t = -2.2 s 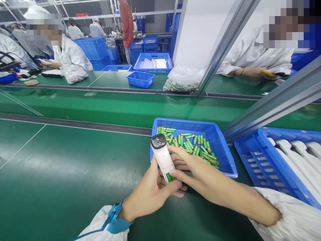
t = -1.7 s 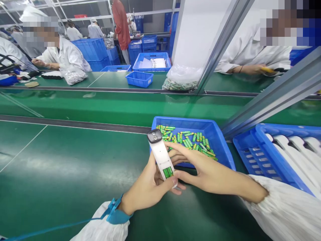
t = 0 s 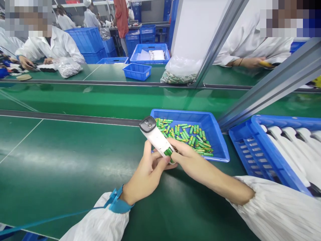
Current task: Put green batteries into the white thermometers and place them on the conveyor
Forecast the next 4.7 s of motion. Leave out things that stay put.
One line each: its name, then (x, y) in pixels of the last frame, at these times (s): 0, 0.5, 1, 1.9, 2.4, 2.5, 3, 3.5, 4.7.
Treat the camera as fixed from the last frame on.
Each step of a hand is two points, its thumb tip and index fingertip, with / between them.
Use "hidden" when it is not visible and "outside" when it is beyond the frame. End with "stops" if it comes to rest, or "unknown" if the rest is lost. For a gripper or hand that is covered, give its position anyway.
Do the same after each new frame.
white thermometer: (158, 139) (161, 142) (160, 139) (159, 136) (161, 136) (161, 137) (165, 139) (154, 133) (155, 137)
left hand: (170, 156)/(161, 135) (171, 156)/(165, 139) (169, 155)/(160, 135) (169, 153)/(160, 133) (169, 153)/(162, 134) (169, 153)/(163, 134) (171, 155)/(167, 139) (161, 146)/(155, 131) (162, 146)/(157, 137)
right hand: (169, 156)/(159, 151) (166, 150)/(157, 151) (166, 149)/(154, 147) (167, 155)/(151, 141) (165, 147)/(153, 142) (166, 149)/(154, 143) (172, 152)/(154, 141) (162, 144)/(163, 144) (167, 158)/(158, 148)

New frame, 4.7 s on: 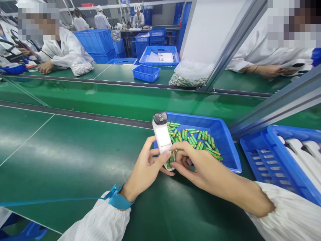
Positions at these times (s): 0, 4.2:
white thermometer: (164, 140) (176, 95)
left hand: (172, 150)/(166, 140) (157, 143)/(151, 143)
right hand: (176, 163)/(167, 152) (181, 157)/(185, 159)

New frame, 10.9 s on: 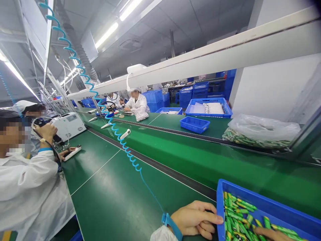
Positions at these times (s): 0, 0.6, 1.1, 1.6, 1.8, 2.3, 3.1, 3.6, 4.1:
white thermometer: (125, 135) (125, 135) (125, 135) (125, 135) (125, 135) (125, 135) (125, 135) (149, 141) (154, 142)
left hand: (229, 230)/(214, 217) (225, 217)/(219, 215) (224, 216)/(222, 215) (225, 218)/(221, 217) (225, 217)/(217, 215) (225, 217)/(219, 215) (184, 172)/(178, 175) (153, 143)/(149, 140) (159, 140)/(163, 142)

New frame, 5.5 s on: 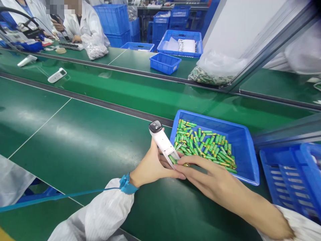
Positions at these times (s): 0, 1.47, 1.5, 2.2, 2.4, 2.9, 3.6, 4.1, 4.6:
white thermometer: (164, 144) (191, 158) (192, 157) (185, 153) (184, 151) (177, 141) (169, 141) (163, 142) (160, 141)
green battery: (173, 159) (189, 177) (189, 176) (190, 171) (190, 171) (181, 163) (175, 161) (174, 160) (174, 155)
green battery: (185, 165) (193, 179) (193, 178) (193, 179) (196, 180) (200, 180) (190, 162) stops
left hand: (186, 179)/(163, 131) (201, 193)/(189, 152) (202, 193)/(189, 152) (204, 194)/(187, 150) (203, 191)/(186, 149) (193, 175)/(181, 144) (180, 149)/(168, 138) (175, 147)/(170, 138) (170, 145)/(167, 137)
right hand: (188, 174)/(175, 170) (183, 164)/(175, 148) (184, 164)/(175, 148) (185, 157)/(174, 148) (184, 156)/(175, 145) (188, 168)/(175, 156) (190, 161)/(181, 157) (188, 161)/(182, 154) (190, 165)/(188, 165)

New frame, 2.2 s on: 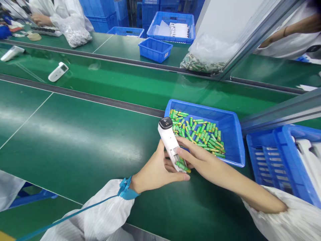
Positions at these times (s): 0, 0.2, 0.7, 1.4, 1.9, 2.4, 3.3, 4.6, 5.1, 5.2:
white thermometer: (171, 143) (170, 142) (164, 134) (152, 133) (151, 134) (149, 132) (157, 136) (162, 139) (145, 87) (151, 86)
green battery: (181, 160) (181, 160) (172, 153) (166, 152) (165, 151) (165, 146) (169, 149) (168, 154) hidden hidden
green battery: (183, 167) (186, 168) (190, 168) (181, 151) (181, 150) (180, 151) (171, 158) (172, 153) hidden hidden
left hand: (194, 181)/(178, 141) (193, 178)/(177, 140) (183, 164)/(172, 134) (170, 140)/(160, 130) (165, 138)/(161, 129) (160, 137)/(158, 128) (173, 152)/(168, 132) (178, 158)/(175, 148) (147, 92)/(145, 94) (150, 89)/(148, 91)
right hand: (175, 148)/(165, 139) (174, 147)/(166, 137) (178, 158)/(166, 147) (180, 151)/(172, 147) (179, 151)/(173, 145) (180, 154)/(178, 155) (180, 166)/(168, 165) (172, 161)/(171, 159) (185, 136)/(184, 130) (185, 137)/(183, 132)

